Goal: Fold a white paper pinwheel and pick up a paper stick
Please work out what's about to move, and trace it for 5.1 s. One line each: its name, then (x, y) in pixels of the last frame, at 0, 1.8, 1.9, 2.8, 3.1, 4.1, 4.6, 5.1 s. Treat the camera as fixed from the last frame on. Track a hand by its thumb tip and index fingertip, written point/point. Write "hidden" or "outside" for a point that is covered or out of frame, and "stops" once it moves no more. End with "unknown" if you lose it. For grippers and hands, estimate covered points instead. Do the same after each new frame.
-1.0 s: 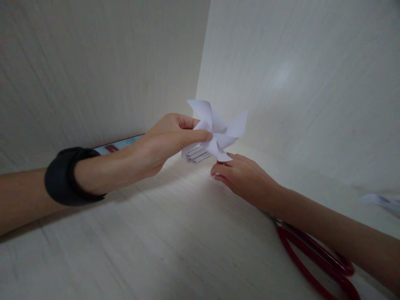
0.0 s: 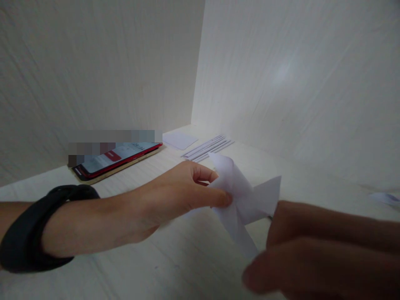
white paper pinwheel: (238, 200) (234, 216) (234, 217) (228, 212) (228, 211) (233, 209) (232, 201) (239, 176)
left hand: (233, 202)/(236, 209) (231, 223)/(246, 222) (230, 222)/(247, 221) (230, 222)/(227, 228) (230, 215)/(230, 226) (230, 214)/(226, 226) (234, 204)/(233, 216) (239, 178)/(245, 182)

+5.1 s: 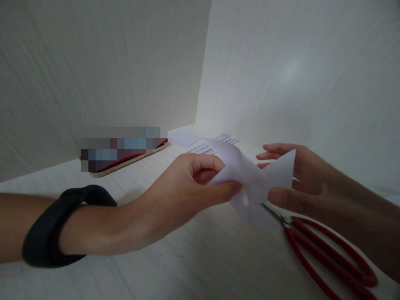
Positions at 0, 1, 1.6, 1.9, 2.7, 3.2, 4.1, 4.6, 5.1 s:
white paper pinwheel: (246, 186) (248, 187) (248, 188) (248, 188) (248, 191) (246, 191) (250, 192) (256, 201) (254, 202)
pearl-headed pin: (246, 200) (240, 207) (244, 205) (245, 205) (245, 205) (243, 197) (251, 197) (255, 206) (252, 205)
left hand: (246, 188)/(252, 193) (248, 188)/(259, 179) (249, 191)/(263, 185) (248, 192)/(258, 190) (251, 195)/(246, 202) (249, 198)/(246, 200) (250, 186)/(246, 178) (257, 202)/(246, 192) (256, 220)/(257, 207)
right hand: (258, 190)/(254, 156) (230, 213)/(248, 177) (227, 213)/(246, 180) (228, 210)/(244, 182) (229, 207)/(244, 187) (231, 196)/(243, 190) (250, 191)/(250, 182) (253, 195)/(249, 180) (259, 185)/(258, 169)

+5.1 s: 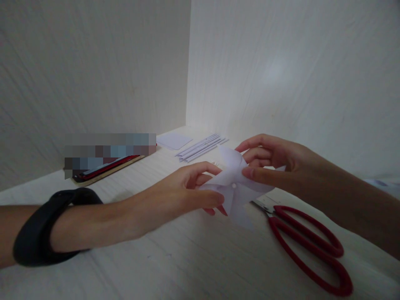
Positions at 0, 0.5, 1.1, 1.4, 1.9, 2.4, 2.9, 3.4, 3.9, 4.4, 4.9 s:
white paper pinwheel: (235, 183) (233, 201) (231, 187) (230, 184) (232, 184) (228, 185) (232, 192) (230, 174) (234, 178) (233, 187) (236, 199)
pearl-headed pin: (234, 186) (232, 203) (229, 187) (228, 183) (230, 183) (224, 183) (227, 189) (240, 181) (238, 185) (236, 190) (233, 194)
left hand: (237, 196)/(238, 187) (238, 182)/(245, 195) (227, 169)/(237, 182) (234, 189)/(231, 182) (228, 207)/(230, 177) (227, 197)/(234, 180) (230, 195)/(233, 182) (218, 172)/(218, 169) (219, 184)/(218, 190) (226, 178)/(223, 189) (220, 177)/(211, 186)
right hand: (238, 169)/(237, 156) (242, 159)/(236, 167) (253, 144)/(239, 168) (241, 187)/(240, 189) (239, 199)/(238, 193) (237, 201)/(232, 193) (231, 198)/(230, 201) (241, 184)/(257, 200) (242, 189)/(257, 203) (241, 196)/(253, 209) (240, 209)/(251, 218)

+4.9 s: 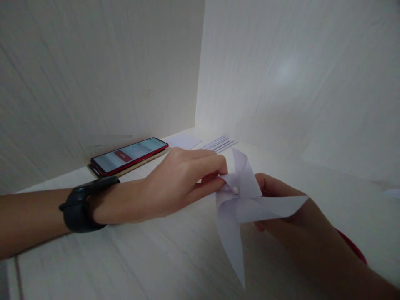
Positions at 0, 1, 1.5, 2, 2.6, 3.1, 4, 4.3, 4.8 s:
white paper pinwheel: (238, 195) (236, 193) (236, 192) (248, 185) (251, 173) (253, 172) (234, 180) (232, 186) (231, 188)
pearl-headed pin: (236, 191) (234, 190) (234, 189) (247, 181) (250, 169) (251, 168) hidden hidden hidden
left hand: (224, 175)/(217, 183) (224, 178)/(214, 186) (225, 178)/(217, 187) (222, 171)/(238, 164) (227, 188)/(223, 186) (233, 210)/(231, 206) (226, 187)/(227, 197) (231, 185)/(223, 194) (228, 185)/(218, 193)
right hand: (241, 204)/(251, 212) (241, 203)/(250, 211) (240, 203)/(251, 213) (248, 195)/(257, 197) (252, 177)/(256, 177) (257, 176)/(265, 182) (245, 186)/(250, 192) (245, 194)/(250, 199) (244, 195)/(248, 200)

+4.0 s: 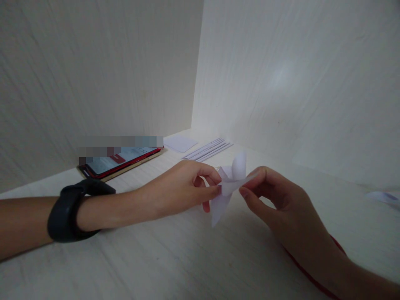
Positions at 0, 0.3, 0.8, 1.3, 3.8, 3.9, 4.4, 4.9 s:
white paper pinwheel: (230, 183) hidden hidden (228, 183) hidden hidden (226, 193) (220, 199)
white rolled paper stick: hidden hidden hidden hidden hidden hidden (216, 145) (223, 152)
left hand: (222, 190)/(222, 201) (227, 188)/(219, 198) (224, 189)/(214, 197) (220, 187)/(225, 189) unknown
right hand: (241, 190)/(246, 195) (241, 198)/(246, 203) (240, 199)/(244, 204) (242, 194)/(246, 199) (238, 163)/(238, 166) (239, 167)/(239, 174) (233, 204)/(231, 205) (235, 212)/(231, 213)

